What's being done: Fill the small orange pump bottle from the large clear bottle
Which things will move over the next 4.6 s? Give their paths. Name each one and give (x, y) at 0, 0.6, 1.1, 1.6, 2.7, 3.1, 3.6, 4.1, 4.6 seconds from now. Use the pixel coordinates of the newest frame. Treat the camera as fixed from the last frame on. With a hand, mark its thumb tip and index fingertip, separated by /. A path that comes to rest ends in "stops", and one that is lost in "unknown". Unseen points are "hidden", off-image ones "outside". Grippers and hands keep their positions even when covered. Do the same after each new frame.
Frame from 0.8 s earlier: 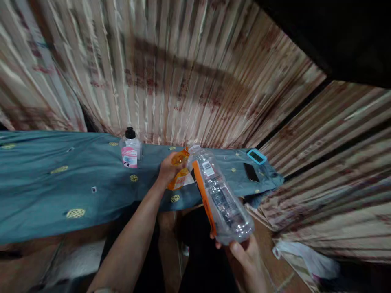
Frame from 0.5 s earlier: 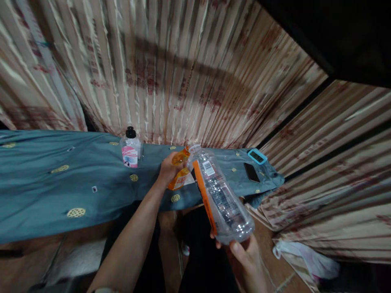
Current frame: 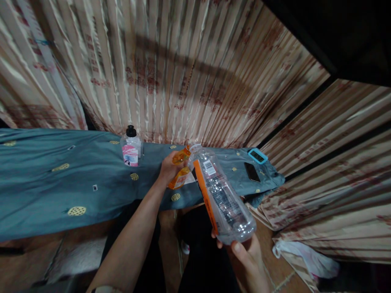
right hand: (233, 239)/(226, 223) (233, 238)/(228, 223) (233, 238)/(229, 220) (237, 237)/(233, 217) (239, 237)/(235, 219) (239, 237)/(233, 222) (238, 238)/(232, 221) (240, 237)/(232, 220) (240, 237)/(234, 217)

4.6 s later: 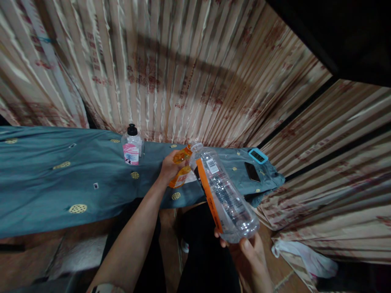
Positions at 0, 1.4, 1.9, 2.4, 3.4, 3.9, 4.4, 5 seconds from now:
right hand: (240, 236)/(234, 216) (238, 233)/(233, 220) (239, 233)/(231, 217) (234, 237)/(230, 217) (230, 237)/(229, 214) (233, 232)/(229, 217) (233, 237)/(229, 215) (237, 235)/(232, 211)

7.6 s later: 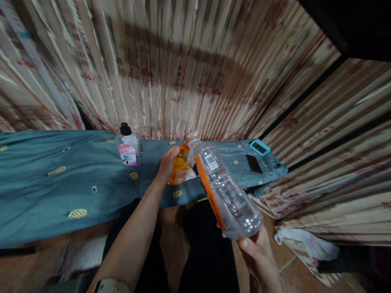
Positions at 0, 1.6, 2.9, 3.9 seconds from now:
right hand: (238, 237)/(241, 206) (240, 234)/(239, 206) (238, 235)/(240, 205) (234, 240)/(232, 209)

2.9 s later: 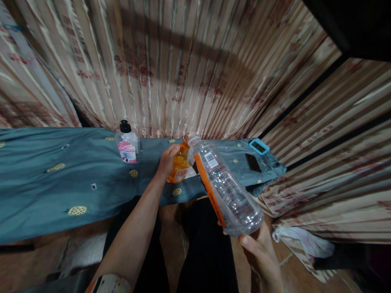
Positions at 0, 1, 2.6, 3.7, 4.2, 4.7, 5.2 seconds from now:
large clear bottle with orange label: (225, 187) (222, 190) (219, 193) stops
right hand: (238, 232)/(240, 203) (234, 236)/(232, 206) (225, 238)/(232, 203) (219, 243)/(231, 204) stops

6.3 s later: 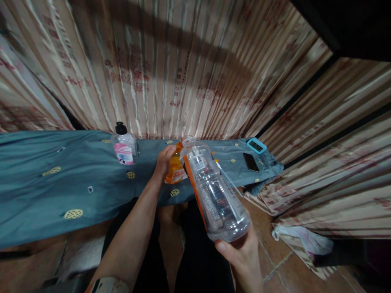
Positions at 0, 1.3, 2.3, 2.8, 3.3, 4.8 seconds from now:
right hand: (213, 237)/(228, 204) (214, 234)/(226, 200) (210, 237)/(228, 202) (210, 236)/(228, 201) (208, 235)/(224, 198) (206, 230)/(223, 196)

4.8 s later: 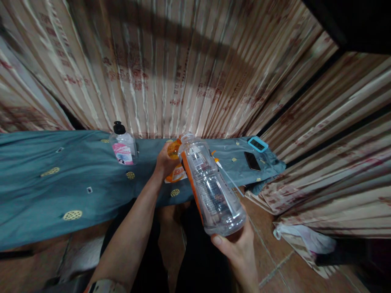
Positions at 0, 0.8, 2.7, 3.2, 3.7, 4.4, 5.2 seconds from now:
right hand: (207, 233)/(224, 197) (208, 234)/(226, 197) (211, 231)/(231, 202) (212, 231)/(233, 202) (215, 228)/(231, 197) (216, 228)/(232, 196) (214, 230)/(233, 203)

